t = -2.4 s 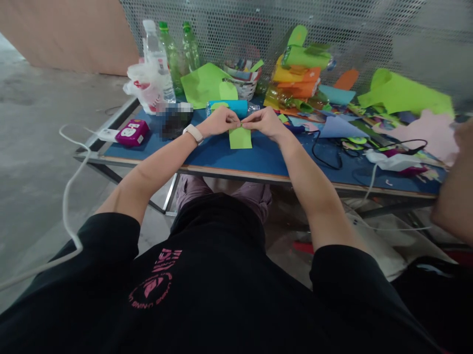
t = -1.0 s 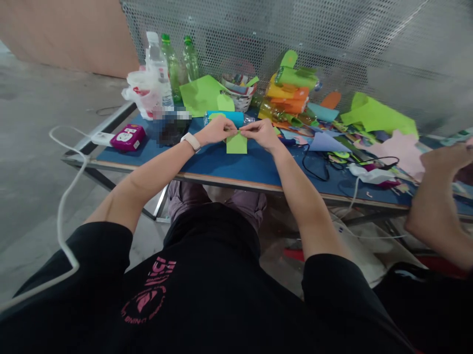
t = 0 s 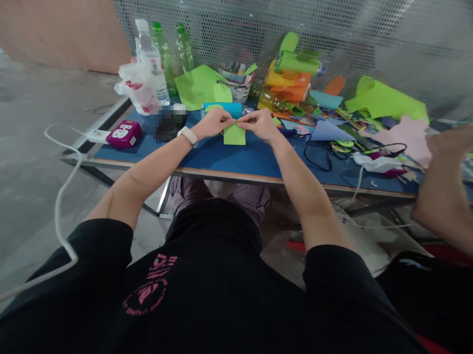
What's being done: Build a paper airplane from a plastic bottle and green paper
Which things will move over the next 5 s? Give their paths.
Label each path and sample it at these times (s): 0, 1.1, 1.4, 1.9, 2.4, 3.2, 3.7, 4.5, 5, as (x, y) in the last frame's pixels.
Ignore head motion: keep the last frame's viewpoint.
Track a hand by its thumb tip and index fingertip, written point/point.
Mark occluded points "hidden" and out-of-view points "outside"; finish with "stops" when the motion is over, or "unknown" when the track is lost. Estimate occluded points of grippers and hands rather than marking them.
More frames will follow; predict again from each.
small green paper piece: (235, 135) (235, 134) (235, 134) (236, 132) (236, 129) (236, 128) (237, 124) stops

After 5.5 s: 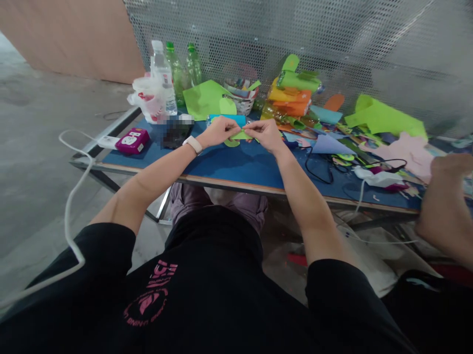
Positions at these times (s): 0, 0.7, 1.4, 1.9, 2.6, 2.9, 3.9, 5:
small green paper piece: (240, 135) (240, 138) (239, 138) (239, 137) (239, 140) (239, 143) (240, 124) (237, 116)
blue hot glue gun: (292, 145) (292, 145) (292, 145) (292, 145) (292, 145) (292, 145) (280, 132) (271, 125)
left hand: (243, 131)/(234, 137) (246, 134)/(240, 140) (247, 133)/(242, 142) (246, 136)/(239, 142) (246, 135)/(240, 140) (248, 142)/(240, 145) (245, 126)/(237, 127) (242, 115)/(231, 121)
right hand: (237, 131)/(242, 131) (235, 131)/(244, 132) (235, 132)/(243, 131) (235, 130)/(242, 132) (235, 133)/(243, 135) (236, 138)/(242, 137) (282, 144)/(280, 132) (266, 127)/(263, 139)

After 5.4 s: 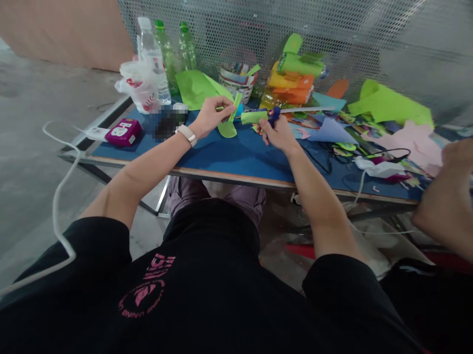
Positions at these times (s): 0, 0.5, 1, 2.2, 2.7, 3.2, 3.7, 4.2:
blue hot glue gun: (266, 116) (263, 120) (266, 118) (276, 113) (276, 111) (277, 115) (277, 132) (282, 135)
right hand: (255, 117)/(259, 128) (249, 119)/(255, 127) (253, 117)/(253, 125) (265, 110)/(268, 127) (268, 110)/(264, 127) (269, 122)/(269, 120) (278, 137)/(276, 129) (275, 131)/(273, 126)

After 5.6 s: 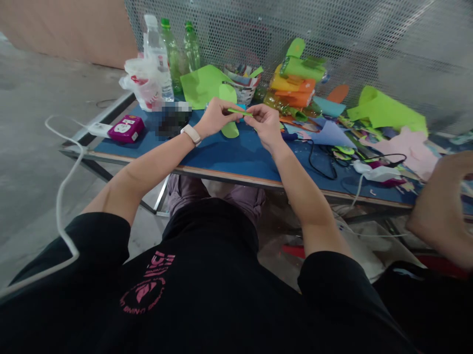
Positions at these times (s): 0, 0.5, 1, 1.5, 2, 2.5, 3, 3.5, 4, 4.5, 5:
left hand: (248, 117)/(242, 116) (246, 115)/(242, 117) (248, 115)/(244, 116) (248, 115)/(239, 114) (245, 111)/(236, 112) (250, 115)/(241, 111) (251, 122)/(245, 117) (250, 119)/(243, 119) (249, 117)/(242, 118) (240, 115)/(240, 114) (241, 124)/(242, 124)
right hand: (232, 114)/(243, 112) (234, 112)/(245, 113) (239, 111)/(247, 114) (246, 113)/(249, 115) (250, 110)/(252, 112) (250, 109)/(253, 112) (241, 113)/(250, 115) (240, 116)/(249, 115) (239, 114)/(251, 116) (243, 110)/(254, 113) (252, 106)/(257, 112)

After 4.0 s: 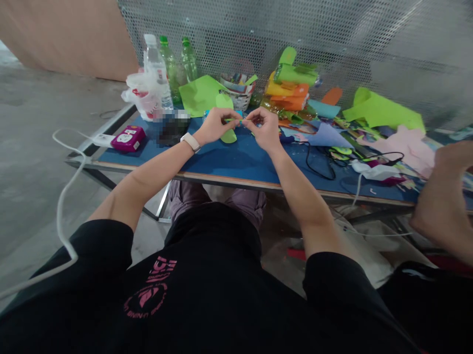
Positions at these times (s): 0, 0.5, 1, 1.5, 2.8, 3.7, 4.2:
small green paper piece: (236, 120) (237, 118) (239, 127) stops
left hand: (245, 122)/(239, 123) (237, 121)/(237, 120) (238, 129)/(240, 129) stops
right hand: (235, 120)/(247, 122) (239, 117)/(251, 119) (248, 112)/(254, 118) (246, 114)/(256, 118) (250, 112)/(256, 117) (253, 111)/(256, 117) (256, 109)/(264, 119)

